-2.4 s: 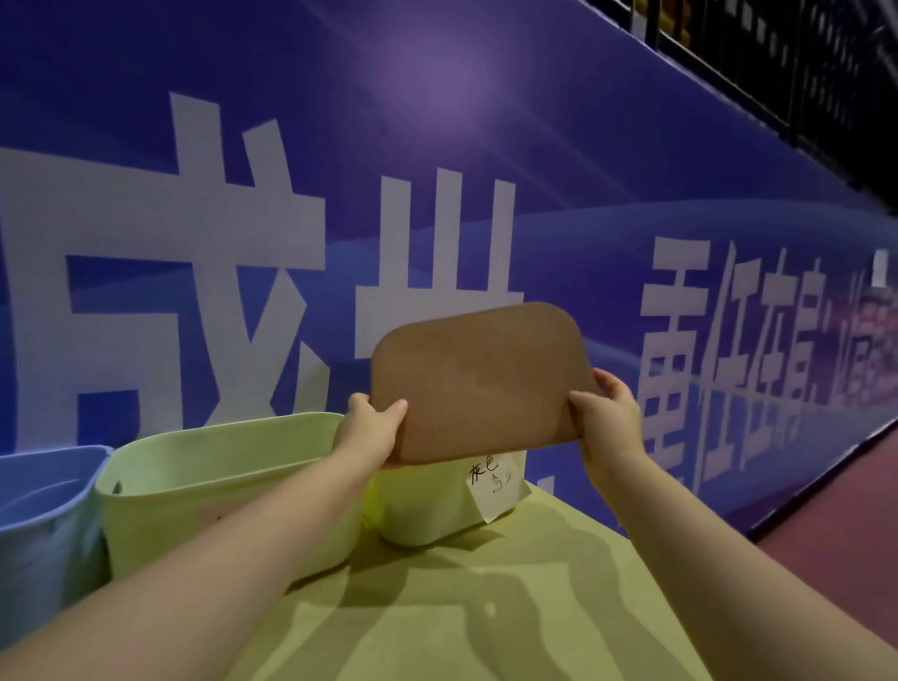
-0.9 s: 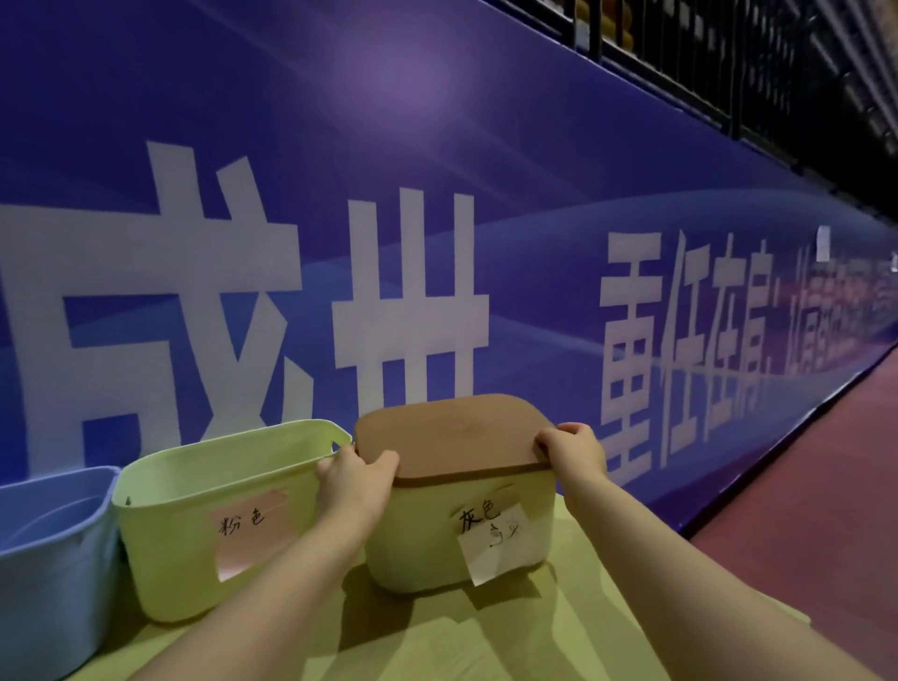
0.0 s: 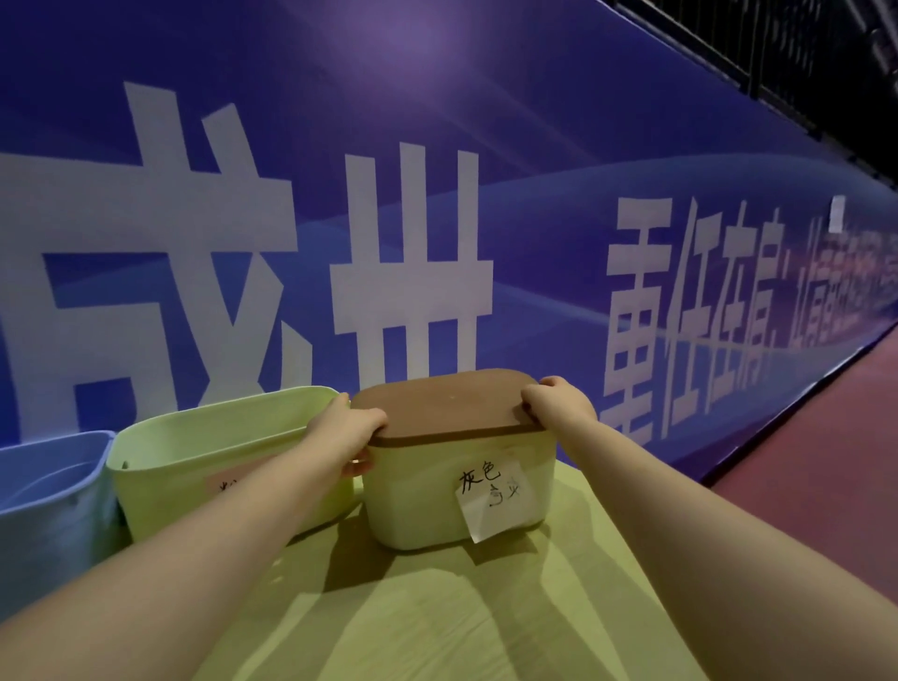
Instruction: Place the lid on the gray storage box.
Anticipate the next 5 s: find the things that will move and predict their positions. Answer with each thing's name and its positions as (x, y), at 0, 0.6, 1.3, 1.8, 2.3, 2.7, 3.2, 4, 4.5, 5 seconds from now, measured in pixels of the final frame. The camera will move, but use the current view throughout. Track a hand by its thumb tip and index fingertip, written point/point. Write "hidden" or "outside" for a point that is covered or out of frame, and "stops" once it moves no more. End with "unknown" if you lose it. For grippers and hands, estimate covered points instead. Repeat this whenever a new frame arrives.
brown plastic lid: (449, 404) (460, 405) (461, 410) (462, 409) (472, 414) (471, 412) (474, 414) (463, 407) (454, 393) (429, 380)
pale green box with white label (灰色, gray): (456, 484) (459, 484) (460, 487) (461, 489) (471, 497) (471, 495) (473, 495) (469, 495) (456, 471) (435, 449)
left hand: (387, 415)/(372, 406) (366, 397)/(369, 390) (395, 393)/(374, 396) (411, 396)/(384, 407) (448, 403)/(400, 394) (449, 401)/(414, 384) (451, 403)/(418, 393) (472, 431)/(444, 413) (449, 426)/(437, 405) (424, 407)/(412, 395)
right hand: (526, 395)/(532, 387) (540, 381)/(535, 389) (517, 383)/(519, 395) (496, 381)/(510, 389) (513, 385)/(517, 388) (499, 383)/(515, 379) (505, 386)/(517, 386) (488, 405)/(506, 420) (491, 413)/(488, 407) (449, 427)/(453, 386)

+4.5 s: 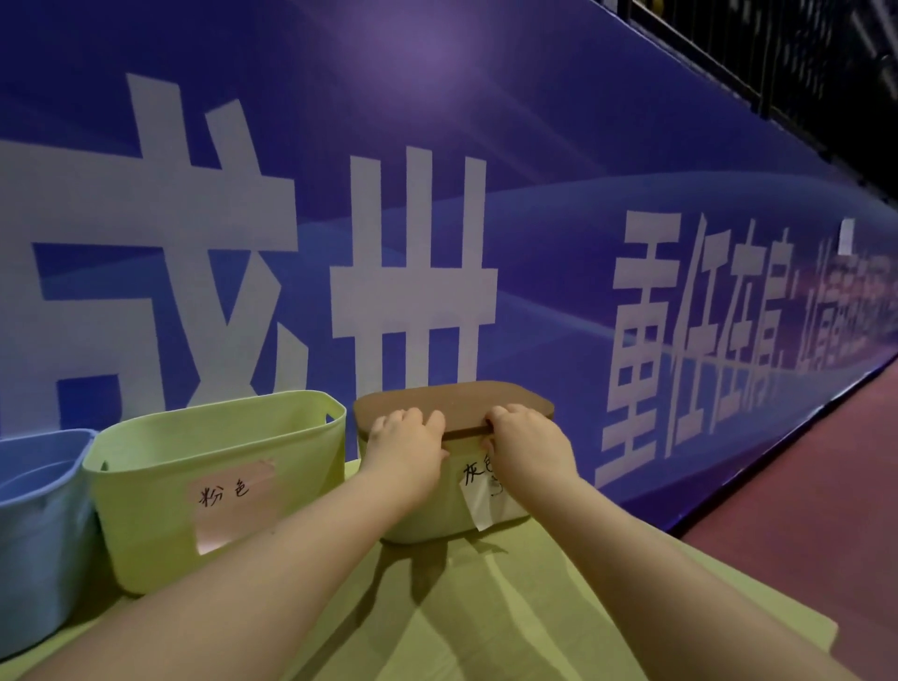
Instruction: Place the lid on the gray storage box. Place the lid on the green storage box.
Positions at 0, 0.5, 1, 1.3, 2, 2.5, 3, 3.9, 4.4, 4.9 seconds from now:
brown plastic lid: (453, 403) (428, 390) (421, 389) (407, 384) stops
pale green box with white label (灰色, gray): (453, 484) (432, 460) (429, 452) (414, 448) stops
left hand: (447, 438)/(435, 415) (422, 417)/(410, 404) (416, 420)/(406, 381) (368, 420)/(361, 402) unknown
right hand: (491, 425)/(488, 419) (447, 438)/(452, 396) (442, 439)/(446, 385) (424, 417)/(428, 393) unknown

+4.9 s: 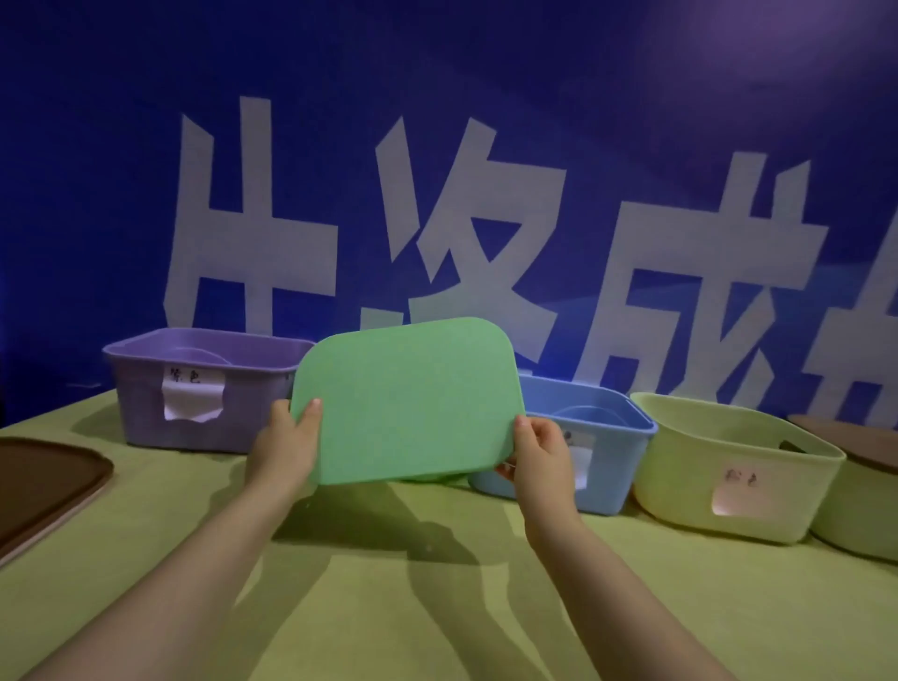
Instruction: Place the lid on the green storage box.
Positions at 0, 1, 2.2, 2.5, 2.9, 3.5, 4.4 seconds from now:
green plastic lid: (410, 403) (391, 368) (390, 370) (387, 371) (382, 377) stops
bright green labeled box: (428, 479) (428, 479) (378, 422) (376, 424) (372, 436) (376, 441) (377, 445)
left hand: (313, 395)/(302, 409) (344, 343)/(324, 344) (357, 389)/(340, 354) (356, 393)/(338, 359) (350, 405)/(331, 369) (338, 365)/(328, 365) (327, 358)/(314, 369)
right hand: (521, 413)/(507, 424) (439, 371)/(468, 390) (415, 398)/(440, 376) (418, 397)/(439, 369) (417, 404)/(437, 373) (458, 365)/(458, 375) (471, 376)/(461, 377)

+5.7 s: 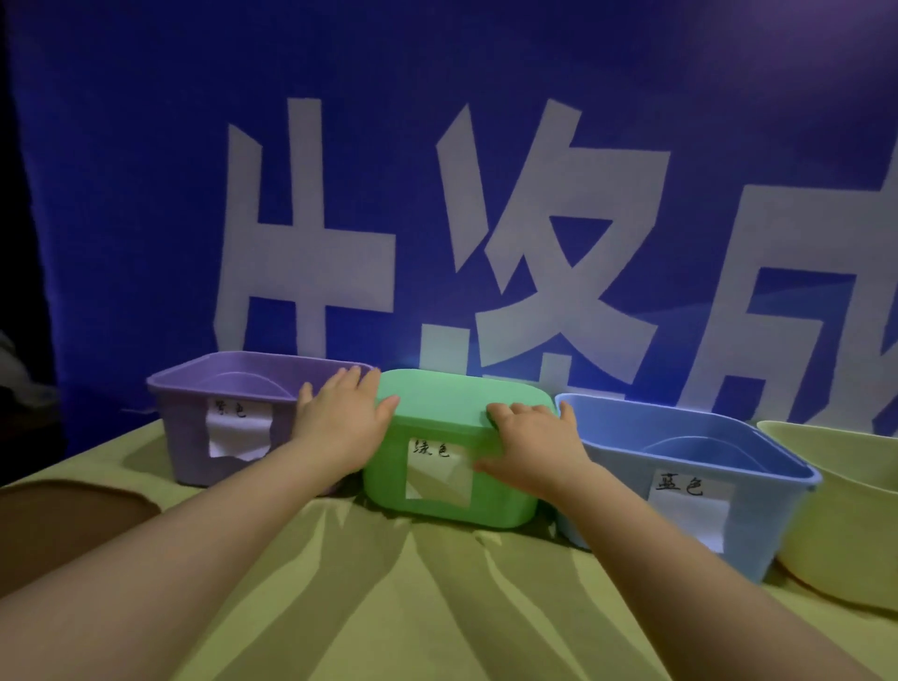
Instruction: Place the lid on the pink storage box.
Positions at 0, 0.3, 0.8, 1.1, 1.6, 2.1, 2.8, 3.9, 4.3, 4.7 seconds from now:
brown plastic lid: (63, 522) (63, 522) outside outside outside outside (820, 628) outside outside outside
left hand: (394, 390)/(378, 362) (284, 436)/(278, 411) outside outside outside outside (618, 534)/(621, 538) outside (889, 494)/(885, 451) (879, 497)/(829, 467)
right hand: (472, 453)/(487, 410) (306, 480)/(319, 432) outside outside outside outside outside outside outside outside

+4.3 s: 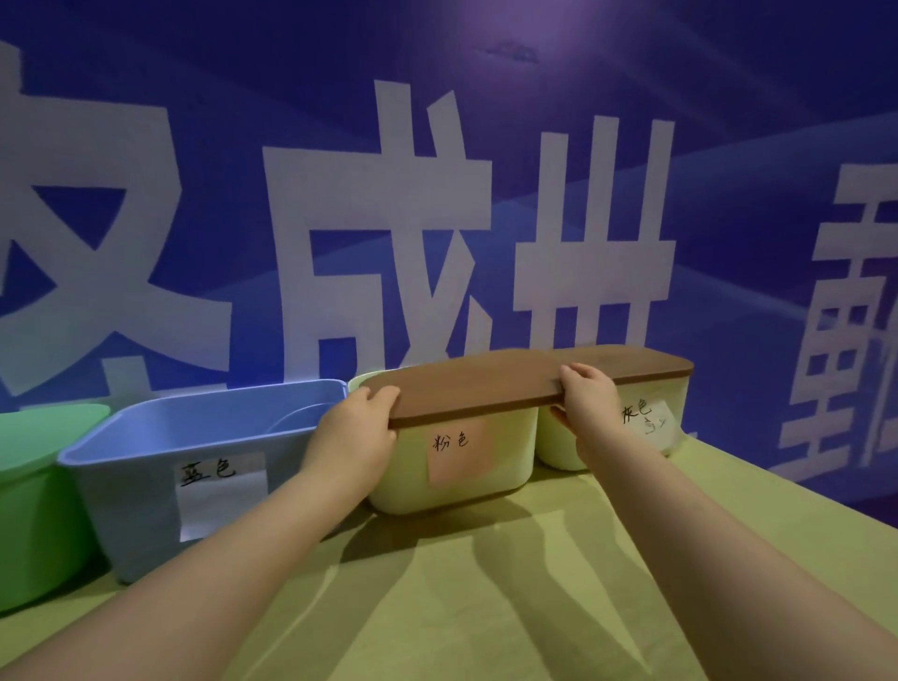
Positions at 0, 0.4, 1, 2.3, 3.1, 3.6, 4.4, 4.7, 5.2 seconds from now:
brown plastic lid: (470, 383) (443, 382) (440, 381) (474, 401) (469, 407) (472, 413) (469, 412) (472, 411) (457, 395)
pale green box with pink label (粉色): (452, 458) (452, 458) (448, 452) (477, 489) (477, 493) (475, 503) (475, 501) (474, 499) (460, 479)
left hand: (390, 411)/(397, 375) (408, 414)/(380, 399) (425, 412)/(383, 392) (457, 442)/(407, 398) (461, 439)/(413, 397) (431, 375)/(394, 406) (441, 382)/(409, 394) (438, 369)/(415, 394) (456, 429)/(447, 393)
right hand: (562, 368)/(562, 360) (523, 365)/(540, 369) (520, 376)/(529, 372) (557, 387)/(550, 400) (532, 389)/(550, 408) (532, 388)/(549, 410) (526, 383)/(545, 386) (537, 390)/(542, 405) (523, 394)/(517, 410)

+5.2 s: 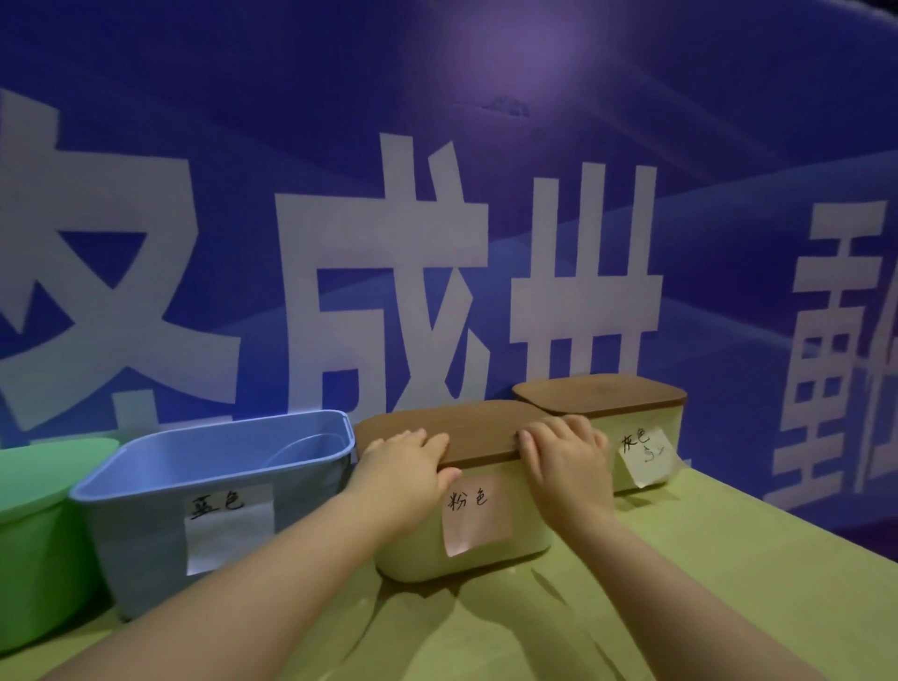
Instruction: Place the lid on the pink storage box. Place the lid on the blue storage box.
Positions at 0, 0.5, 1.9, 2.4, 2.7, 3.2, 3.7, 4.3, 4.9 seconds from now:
brown plastic lid: (460, 430) (451, 415) (293, 466) stops
pale green box with pink label (粉色): (463, 513) (452, 488) (339, 540) stops
reddish-brown ribbed lid: hidden hidden outside outside outside outside outside outside (160, 490)
left hand: (458, 462)/(449, 425) (449, 439)/(437, 423) outside unknown
right hand: (523, 427)/(517, 442) (498, 430)/(501, 406) (11, 539)/(26, 522) unknown

